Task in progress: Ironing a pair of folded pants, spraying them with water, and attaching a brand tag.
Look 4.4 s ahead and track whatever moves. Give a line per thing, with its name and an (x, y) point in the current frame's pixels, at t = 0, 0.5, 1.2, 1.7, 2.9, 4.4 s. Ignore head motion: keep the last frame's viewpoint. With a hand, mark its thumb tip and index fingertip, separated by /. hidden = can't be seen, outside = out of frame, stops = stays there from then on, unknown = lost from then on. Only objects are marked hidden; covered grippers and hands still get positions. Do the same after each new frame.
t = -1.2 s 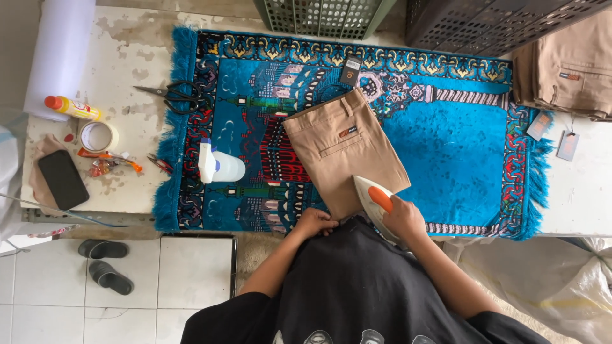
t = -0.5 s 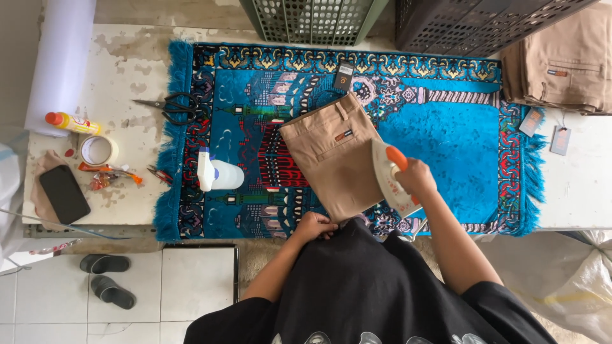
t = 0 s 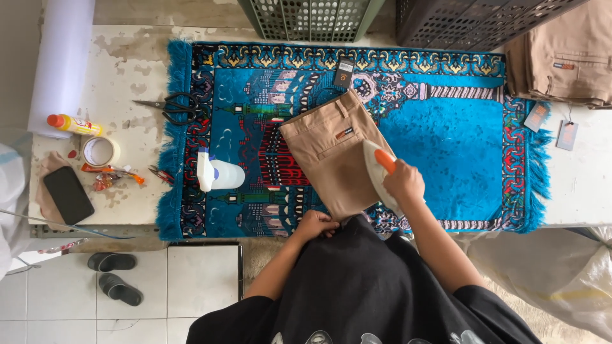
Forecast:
white iron with orange handle: (384, 175) (372, 199) (366, 186) (369, 191) (366, 184) (378, 201)
right hand: (391, 177)/(395, 169) (377, 208)/(382, 199) (370, 191)/(373, 179) (375, 197)/(379, 186) (372, 190)/(377, 180) (383, 207)/(388, 195)

